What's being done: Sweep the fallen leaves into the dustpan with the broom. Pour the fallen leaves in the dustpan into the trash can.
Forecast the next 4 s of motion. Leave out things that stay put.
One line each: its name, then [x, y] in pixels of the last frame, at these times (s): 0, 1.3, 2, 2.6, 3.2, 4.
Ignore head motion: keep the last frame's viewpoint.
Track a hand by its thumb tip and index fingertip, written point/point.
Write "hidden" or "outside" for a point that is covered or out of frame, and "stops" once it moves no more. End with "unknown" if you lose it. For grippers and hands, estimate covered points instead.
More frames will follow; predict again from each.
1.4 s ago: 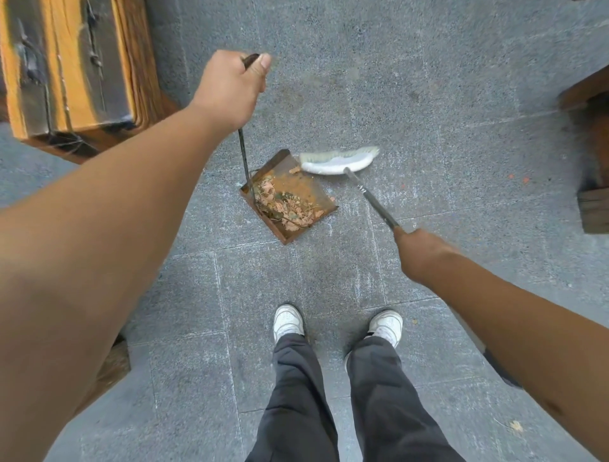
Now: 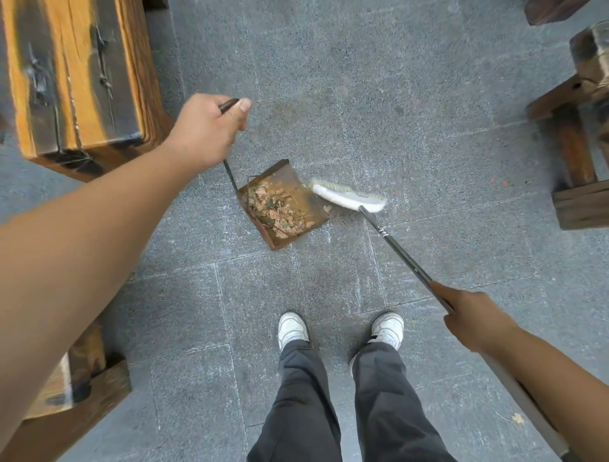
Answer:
broom with white head: [400, 251] [435, 253] [374, 264] outside outside outside
rusty long-handled dustpan: [283, 205] [295, 239] [289, 214] outside outside outside
pile of dry leaves: [277, 209] [286, 242] [286, 222] outside outside outside
left hand: [249, 100]/[242, 132] [286, 136]/[277, 163] [234, 91]/[233, 129] outside outside outside
right hand: [455, 310]/[427, 279] [468, 304]/[451, 276] [440, 343]/[402, 296] [456, 60]/[408, 52] outside outside

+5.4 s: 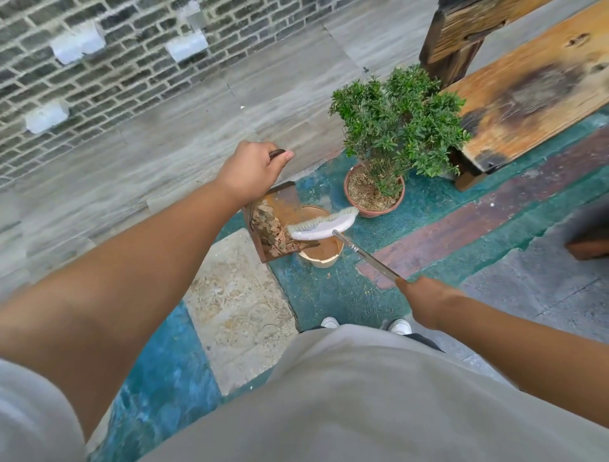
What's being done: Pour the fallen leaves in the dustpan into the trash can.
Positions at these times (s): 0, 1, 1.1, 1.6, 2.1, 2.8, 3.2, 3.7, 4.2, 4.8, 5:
broom with white head: [367, 257] [342, 233] [330, 228] [341, 247] [365, 265] [343, 234] [330, 247] [378, 267] [355, 255] [341, 252] [365, 259]
rusty long-handled dustpan: [277, 224] [278, 221] [279, 222] [278, 213] [273, 221] [270, 218] [267, 214] [265, 213] [269, 214] [265, 212] [261, 211]
pile of dry leaves: [270, 231] [275, 224] [278, 225] [292, 231] [315, 246] stops
left hand: [291, 150]/[270, 172] [297, 166]/[285, 175] [298, 166]/[285, 175] [303, 178]/[286, 186] [300, 191]/[291, 191] [294, 185]/[286, 184] [292, 181]/[274, 185] [290, 177]/[272, 182] [295, 177]/[281, 178] [291, 181]/[278, 180] [287, 177]/[274, 178]
right hand: [423, 297]/[401, 279] [384, 270]/[366, 252] [367, 266]/[354, 253] [383, 286]/[370, 271] [411, 306]/[394, 288] [376, 278]/[366, 262] [369, 284]/[359, 270] [420, 307]/[407, 291] [396, 295]/[376, 274] [383, 288]/[371, 276] [406, 295]/[395, 283]

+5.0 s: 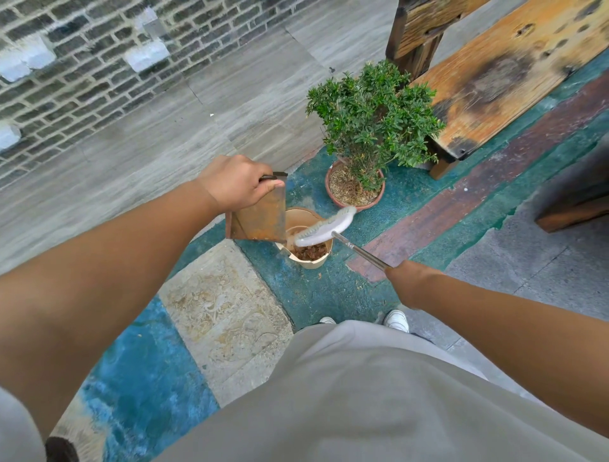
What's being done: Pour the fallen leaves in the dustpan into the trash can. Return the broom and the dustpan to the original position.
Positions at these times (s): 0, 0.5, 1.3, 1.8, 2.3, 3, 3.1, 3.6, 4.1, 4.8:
broom with white head: [364, 253] [368, 254] [493, 248] outside outside outside outside hidden hidden hidden
rusty long-handled dustpan: [257, 215] [260, 208] [411, 242] outside outside outside outside outside hidden hidden
left hand: [281, 178]/[266, 180] [267, 158]/[253, 169] [444, 160]/[413, 180] outside outside outside outside unknown
right hand: [408, 284]/[395, 274] [401, 277]/[379, 261] [537, 264]/[518, 245] outside outside outside outside unknown

